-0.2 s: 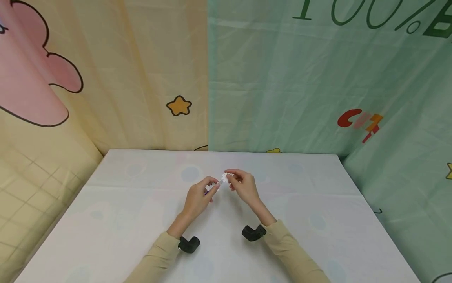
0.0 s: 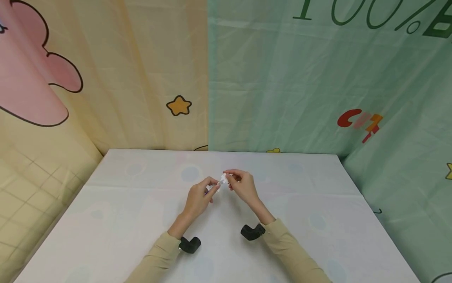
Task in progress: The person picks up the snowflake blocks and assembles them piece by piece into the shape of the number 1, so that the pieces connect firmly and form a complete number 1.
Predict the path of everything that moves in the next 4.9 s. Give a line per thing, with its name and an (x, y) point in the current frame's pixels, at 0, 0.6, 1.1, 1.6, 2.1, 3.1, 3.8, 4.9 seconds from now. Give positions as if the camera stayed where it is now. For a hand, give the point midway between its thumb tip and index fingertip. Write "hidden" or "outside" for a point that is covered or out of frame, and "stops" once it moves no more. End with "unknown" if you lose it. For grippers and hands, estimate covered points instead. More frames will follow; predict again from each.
white snowflake block: (225, 178) (222, 180) (219, 180) (216, 177) (207, 191) (213, 189) (224, 171) (221, 171)
multicolored snowflake block chain: (210, 188) (211, 187) (205, 187) (201, 186) (197, 184) (202, 181) (202, 181) (210, 183)
left hand: (218, 187) (218, 184) (215, 182) (210, 181) (205, 177) (206, 177) (208, 177) (216, 181)
right hand: (223, 175) (222, 176) (221, 175) (218, 174) (213, 184) (212, 188) (223, 169) (220, 170)

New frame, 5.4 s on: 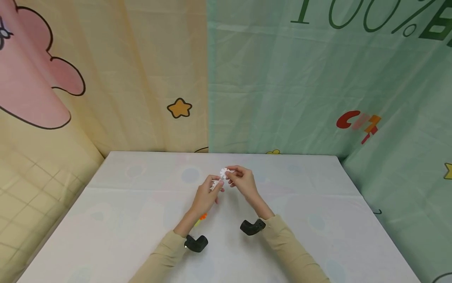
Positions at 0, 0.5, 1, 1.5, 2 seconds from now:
multicolored snowflake block chain: (215, 186) (218, 202) (220, 204) (226, 203) (231, 200)
left hand: (221, 181) (221, 183) (214, 213) (222, 215) (228, 210)

